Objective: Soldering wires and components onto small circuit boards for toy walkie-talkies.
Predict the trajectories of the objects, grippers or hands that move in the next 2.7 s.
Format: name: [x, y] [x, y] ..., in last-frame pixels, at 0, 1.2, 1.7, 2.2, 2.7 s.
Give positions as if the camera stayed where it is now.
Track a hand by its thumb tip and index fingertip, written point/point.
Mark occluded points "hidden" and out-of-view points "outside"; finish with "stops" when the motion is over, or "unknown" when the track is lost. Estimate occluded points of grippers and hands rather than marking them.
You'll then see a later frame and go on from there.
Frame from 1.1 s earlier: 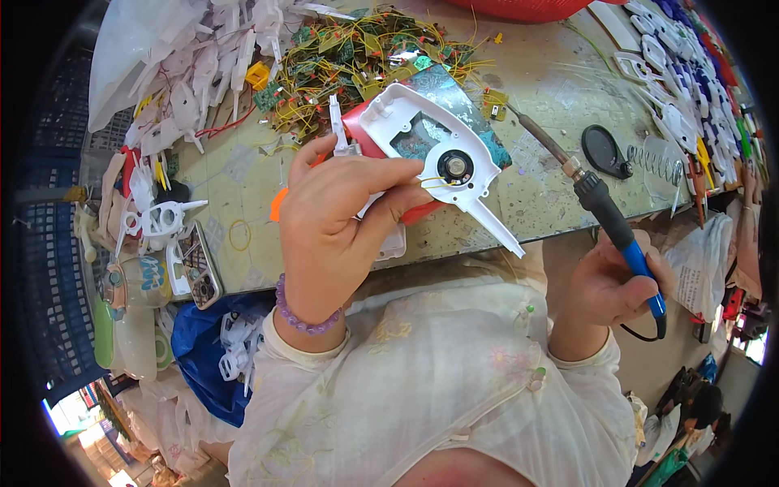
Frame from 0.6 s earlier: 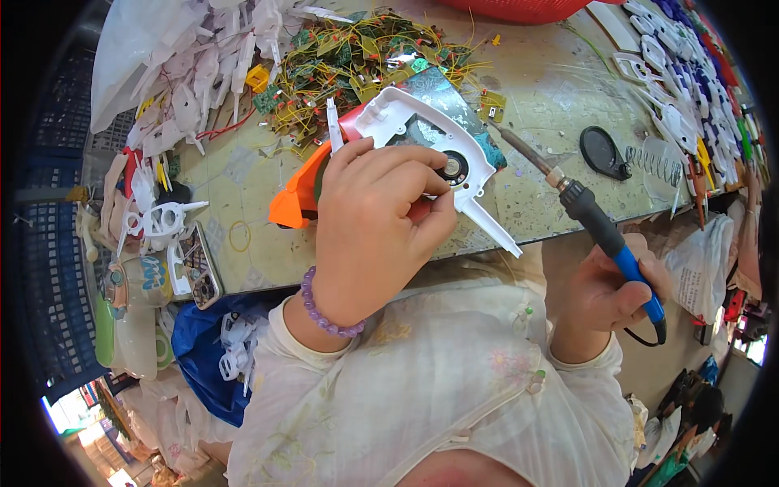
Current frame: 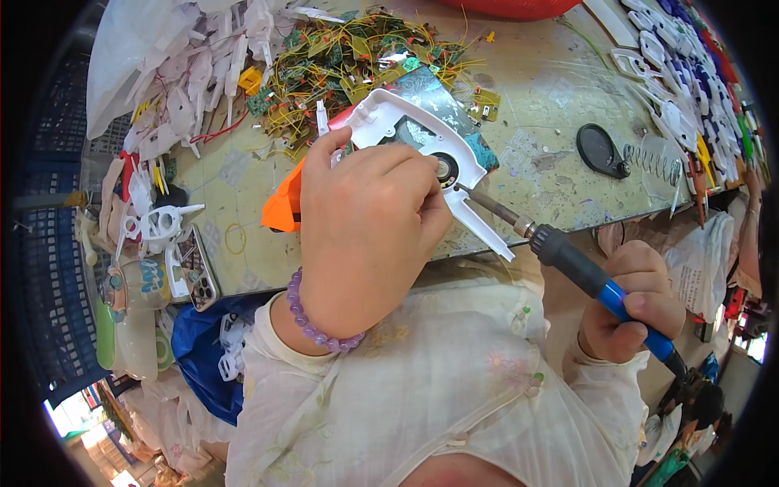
blue and black soldering iron: [570, 261] [575, 253] [731, 251] [678, 179] [678, 187]
left hand: [426, 190]/[424, 190] [427, 189]/[427, 189] [421, 192]/[420, 185] [428, 192]/[425, 186] [400, 199]/[388, 189]
right hand: [622, 353]/[635, 296] [644, 330]/[643, 278] [750, 302]/[743, 289] [695, 175]/[692, 171] [473, 230]/[490, 202]

